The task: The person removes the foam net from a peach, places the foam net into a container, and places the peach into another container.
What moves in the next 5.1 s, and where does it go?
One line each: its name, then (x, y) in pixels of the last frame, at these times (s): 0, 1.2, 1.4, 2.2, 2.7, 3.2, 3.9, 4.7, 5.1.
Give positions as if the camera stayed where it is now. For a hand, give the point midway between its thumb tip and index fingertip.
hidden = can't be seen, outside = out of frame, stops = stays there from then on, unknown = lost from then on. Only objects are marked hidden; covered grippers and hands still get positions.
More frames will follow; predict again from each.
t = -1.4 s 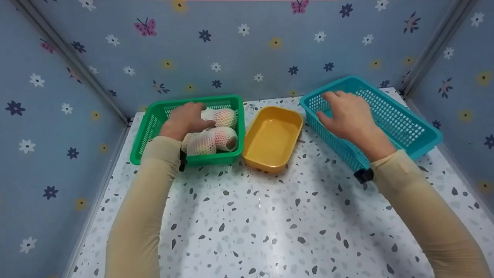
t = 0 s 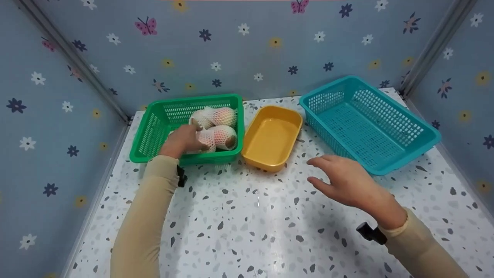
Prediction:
red-orange peach: (203, 141) hidden hidden (204, 137) (202, 133) (204, 128) (225, 139) (253, 160) (263, 168)
white foam net: (204, 141) hidden hidden (205, 135) (202, 132) (204, 126) (225, 138) (253, 159) (263, 167)
left hand: (200, 135) (204, 139) (203, 138) (197, 129) (198, 127) (202, 123) (222, 132) (253, 155) (261, 163)
right hand: (302, 169) (303, 177) (302, 179) (301, 185) (298, 180) (300, 182) (304, 182) (304, 185) (304, 186)

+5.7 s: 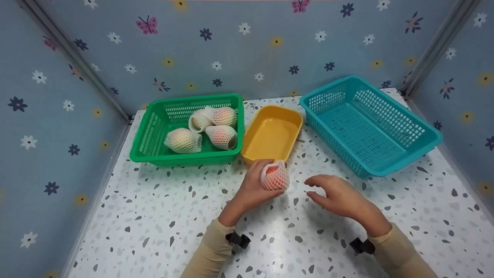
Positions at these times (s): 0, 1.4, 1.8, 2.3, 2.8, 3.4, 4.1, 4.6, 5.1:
red-orange peach: (274, 178) (278, 188) (276, 187) (277, 192) (277, 191) (276, 192) (272, 194) stops
white foam net: (274, 177) (278, 187) (277, 187) (277, 189) (277, 188) (276, 189) (272, 194) stops
left hand: (273, 173) (276, 182) (275, 178) (274, 176) (273, 170) (274, 172) (257, 164) (246, 158) (241, 156)
right hand: (300, 187) (291, 185) (292, 187) (292, 188) (294, 188) (293, 188) (289, 188) (285, 186) (269, 190)

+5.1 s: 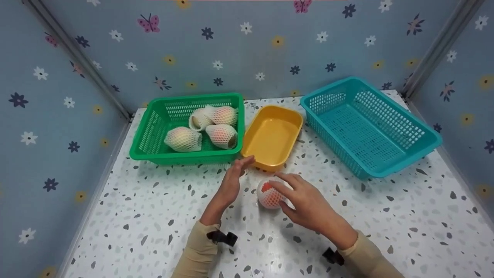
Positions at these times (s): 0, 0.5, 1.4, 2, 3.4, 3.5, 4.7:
red-orange peach: (271, 194) (271, 194) (271, 194) (274, 193) (281, 182) (278, 182) (267, 188)
white foam net: (270, 194) (270, 195) (269, 194) (274, 191) (283, 177) (284, 176) (286, 148)
right hand: (268, 189) (267, 189) (266, 185) (271, 174) (289, 166) (290, 166) (298, 145)

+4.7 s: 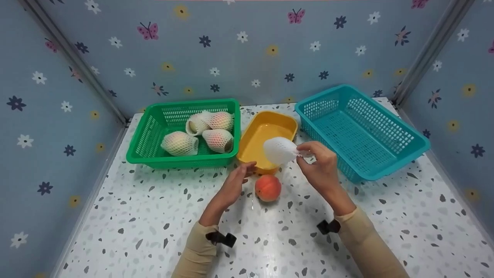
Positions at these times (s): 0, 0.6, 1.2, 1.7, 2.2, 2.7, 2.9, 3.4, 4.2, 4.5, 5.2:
white foam net: (280, 151) (273, 141) (269, 131) (269, 135) (263, 144) (263, 149) stops
right hand: (292, 148) (281, 135) (270, 129) (267, 136) (258, 150) (254, 149) (255, 150) (255, 152) (255, 154) (253, 151) (257, 148)

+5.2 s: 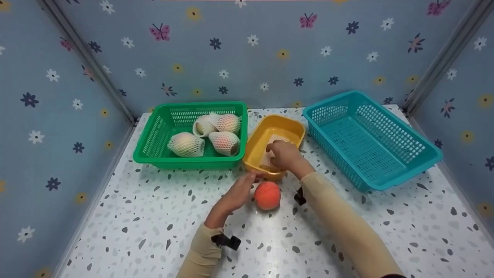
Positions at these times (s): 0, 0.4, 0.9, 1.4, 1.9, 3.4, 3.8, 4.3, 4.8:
red-orange peach: (267, 195) (267, 195) (267, 195) (266, 197) (265, 195) (345, 149) (358, 144) (360, 157) (361, 163)
left hand: (255, 169) (251, 168) (249, 167) (248, 167) (246, 168) (246, 175) stops
right hand: (263, 152) (269, 156) (268, 179) (255, 195) (254, 191) (336, 148) (350, 143) (351, 153) (350, 160)

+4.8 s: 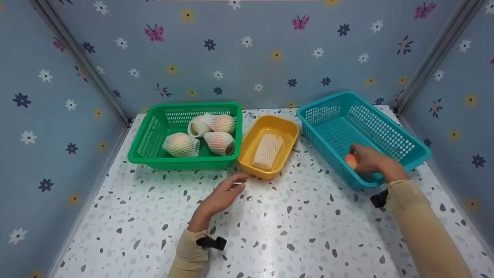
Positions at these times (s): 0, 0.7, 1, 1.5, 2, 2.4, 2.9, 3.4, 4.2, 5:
red-orange peach: (353, 161) (350, 161) (350, 162) (354, 166) (361, 171) stops
left hand: (242, 178) (241, 179) (241, 179) (243, 181) (243, 182) (240, 180) (208, 154) (187, 130) (184, 137) (173, 137)
right hand: (343, 158) (341, 157) (341, 157) (347, 159) (345, 151) (328, 159) (317, 178) (315, 186) (312, 192) (312, 196)

